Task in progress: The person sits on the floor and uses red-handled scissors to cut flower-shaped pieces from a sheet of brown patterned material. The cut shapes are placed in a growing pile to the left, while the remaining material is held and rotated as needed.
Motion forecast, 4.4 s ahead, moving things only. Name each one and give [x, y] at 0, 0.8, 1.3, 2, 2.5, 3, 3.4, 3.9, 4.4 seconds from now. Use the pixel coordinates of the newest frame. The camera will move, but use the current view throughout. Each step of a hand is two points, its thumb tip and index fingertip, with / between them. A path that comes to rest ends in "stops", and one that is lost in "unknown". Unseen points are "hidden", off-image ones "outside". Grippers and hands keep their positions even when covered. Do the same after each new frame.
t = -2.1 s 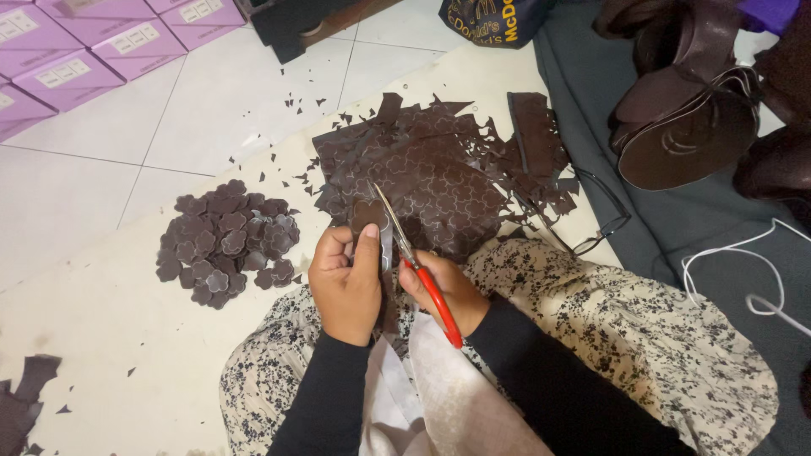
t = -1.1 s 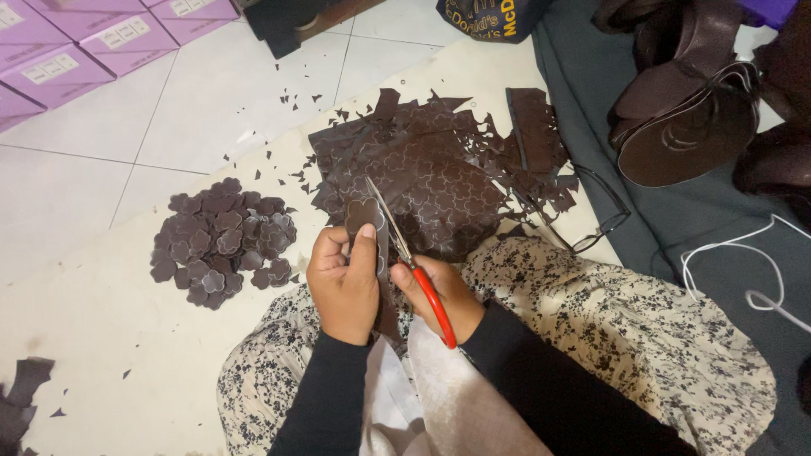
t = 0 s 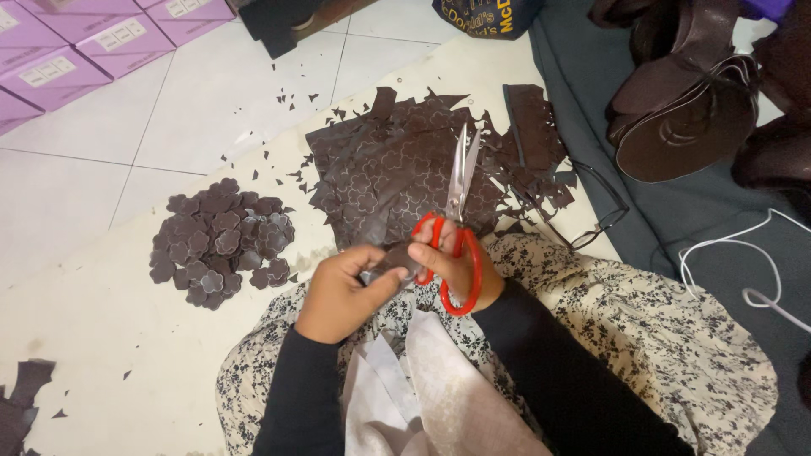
red-handled scissors: [454, 223] [444, 227] [408, 263] stops
brown strip with flower outlines: [387, 263] [305, 234] [302, 237] [295, 232] [289, 216] [295, 209] [331, 201] [347, 196] [356, 197]
left hand: [401, 274]/[396, 271] [359, 229]/[374, 239] [350, 233]/[367, 233] [344, 235]/[358, 239] [344, 232]/[357, 232] [349, 231]/[359, 230] [349, 235]/[352, 219] [356, 245]/[352, 201] [361, 250]/[373, 228]
right hand: [415, 249]/[429, 247] [408, 254]/[418, 249] [386, 285]/[403, 276] [396, 273]/[409, 288] [397, 275]/[412, 289] [400, 272]/[419, 289] [401, 271]/[412, 283] [401, 279]/[415, 291] [399, 279]/[408, 288]

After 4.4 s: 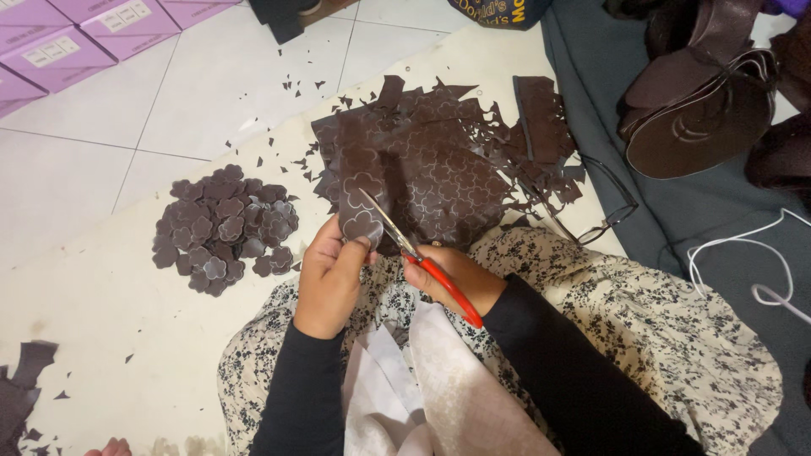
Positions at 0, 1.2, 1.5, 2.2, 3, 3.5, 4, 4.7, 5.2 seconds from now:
brown strip with flower outlines: [361, 186] [372, 176] [373, 174] [381, 197] [386, 199] [405, 182] [400, 183] [384, 172] [377, 173]
left hand: [365, 240]/[377, 219] [369, 223]/[380, 219] [365, 223]/[376, 218] [361, 233]/[373, 232] [367, 234]/[373, 229] [376, 224]/[373, 214] [380, 226]/[376, 224] stops
right hand: [402, 270]/[411, 280] [400, 280]/[411, 282] [402, 277]/[409, 280] [403, 287]/[415, 287] [398, 287]/[417, 281] [405, 274]/[412, 278] [404, 277]/[412, 278] [408, 267]/[406, 272] [403, 264]/[390, 263]

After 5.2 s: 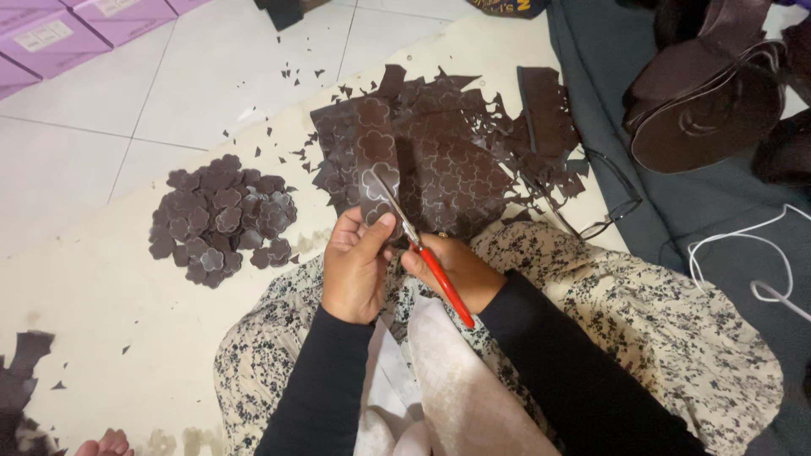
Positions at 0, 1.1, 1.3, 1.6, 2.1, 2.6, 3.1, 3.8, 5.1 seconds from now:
brown strip with flower outlines: [378, 165] [382, 166] [379, 161] [376, 164] [374, 161] [374, 165] [374, 163] [384, 176] [406, 176]
left hand: [383, 218]/[380, 212] [381, 215]/[383, 214] [379, 215]/[383, 210] [377, 215]/[381, 209] [372, 213]/[376, 212] [368, 214]/[371, 212] [365, 217]/[369, 213] [366, 223]/[370, 221] [355, 207]/[368, 199]
right hand: [403, 258]/[390, 256] [407, 263]/[414, 270] [407, 259]/[419, 272] [407, 261]/[418, 274] [411, 267]/[420, 276] [407, 264]/[423, 277] [408, 266]/[428, 279] [402, 270]/[427, 283] [403, 263]/[412, 272]

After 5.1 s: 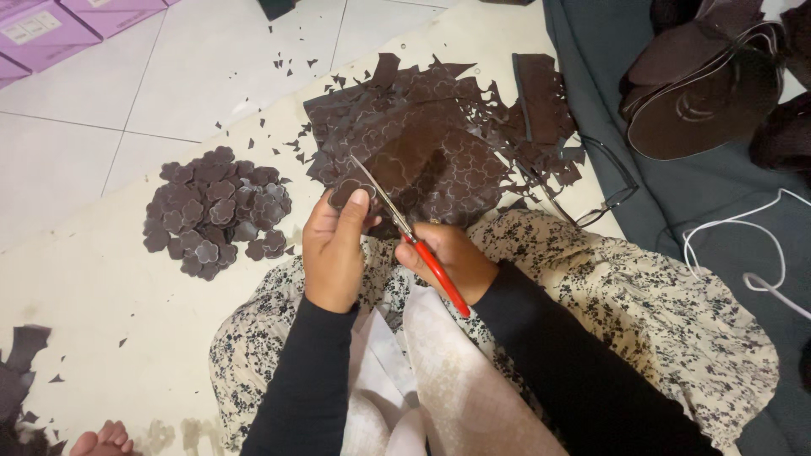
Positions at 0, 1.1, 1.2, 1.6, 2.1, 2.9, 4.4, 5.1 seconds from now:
red-handled scissors: [411, 237] [411, 238] [413, 237] [414, 238] [409, 242] [407, 241] [414, 234] [453, 190]
brown strip with flower outlines: [399, 165] [400, 173] [406, 173] [402, 184] [398, 186] [401, 180] [406, 191] [381, 193]
left hand: [349, 197]/[362, 189] [349, 194]/[364, 194] [366, 200]/[377, 208] [359, 199]/[374, 200] [350, 205]/[365, 198] [352, 201]/[367, 200] [365, 197]/[374, 199] [404, 226]/[403, 216]
right hand: [398, 253]/[408, 262] [399, 254]/[408, 261] [400, 255]/[409, 260] [401, 252]/[413, 263] [396, 259]/[409, 269] [394, 252]/[411, 269] [403, 245]/[422, 267] [413, 213]/[420, 210]

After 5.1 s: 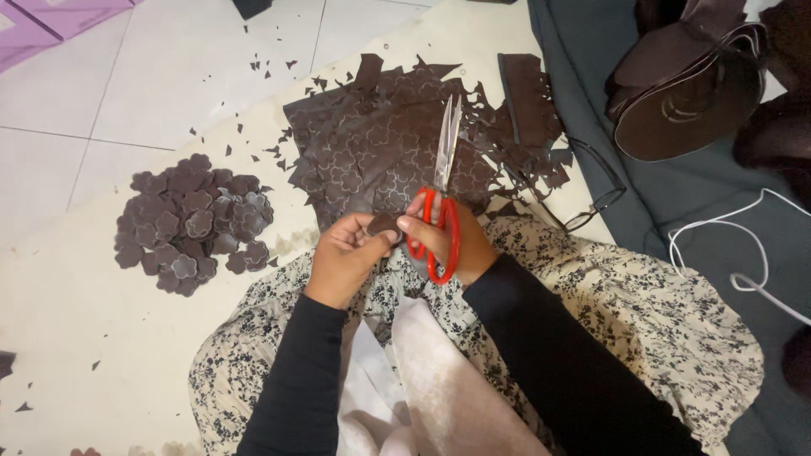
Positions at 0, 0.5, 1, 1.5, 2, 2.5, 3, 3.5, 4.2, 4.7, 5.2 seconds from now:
red-handled scissors: [441, 195] [436, 196] [437, 191] [440, 190] [440, 187] [438, 192] [430, 198] [440, 181] [403, 214] [396, 229] [399, 230]
brown strip with flower outlines: [365, 203] [365, 203] [365, 203] [365, 203] [365, 203] [364, 199] [356, 188] [393, 177] [347, 194] [359, 200] [363, 202]
brown flower cutout: [385, 227] [384, 233] [390, 225] [244, 198] hidden hidden hidden hidden hidden hidden hidden
left hand: [392, 233]/[390, 223] [396, 241]/[395, 229] [394, 239]/[384, 213] [272, 201]/[246, 200] [365, 222]/[334, 198] [390, 208]/[367, 165] [364, 183]/[360, 175] [389, 200]/[376, 175] [331, 192]/[341, 190] [346, 196]/[353, 195] [350, 197]/[355, 197]
right hand: [401, 220]/[409, 216] [393, 229]/[410, 229] [394, 217]/[407, 216] [403, 209]/[415, 215] [402, 198]/[409, 205] [399, 198]/[402, 206] [389, 206]/[396, 220] [396, 195]/[410, 189] [379, 237]/[389, 239] [379, 257]/[390, 253] [381, 258]/[390, 255]

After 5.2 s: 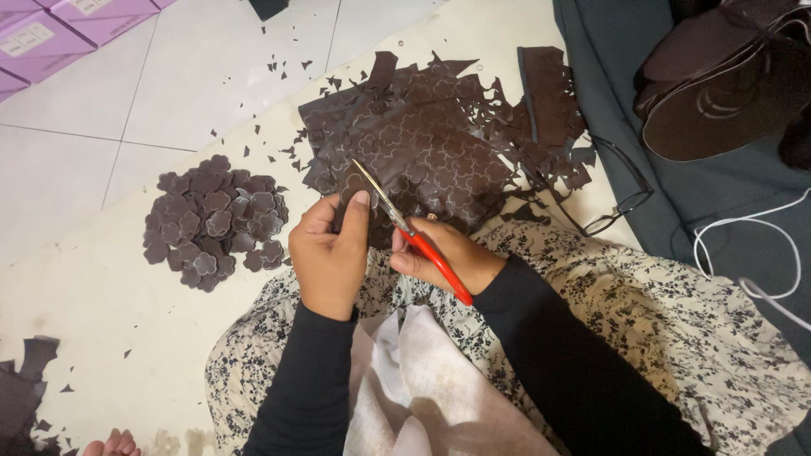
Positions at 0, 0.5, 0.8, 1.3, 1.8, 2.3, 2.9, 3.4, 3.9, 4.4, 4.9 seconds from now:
red-handled scissors: [409, 232] [408, 231] [405, 231] [406, 228] [407, 225] [407, 228] [417, 209] [396, 226] [396, 229] [398, 228] [405, 223]
brown strip with flower outlines: [366, 209] [365, 210] [363, 210] [368, 217] [367, 209] [357, 218] [362, 170] [346, 194] [337, 194] [339, 196] [330, 183]
left hand: [360, 199]/[366, 198] [358, 197]/[364, 197] [356, 197]/[361, 199] [361, 200]/[366, 209] [363, 197]/[369, 204] [353, 203]/[359, 207] [361, 198]/[364, 187] [351, 193]/[350, 198] [346, 192]/[338, 202] [343, 197]/[335, 200] [343, 188]/[346, 190]
right hand: [390, 261]/[401, 256] [394, 243]/[408, 256] [392, 246]/[404, 258] [396, 240]/[407, 258] [395, 233]/[407, 254] [392, 236]/[416, 259] [403, 214]/[413, 241] [384, 231]/[389, 248] [386, 236]/[399, 261] [388, 233]/[405, 261] [394, 227]/[406, 256]

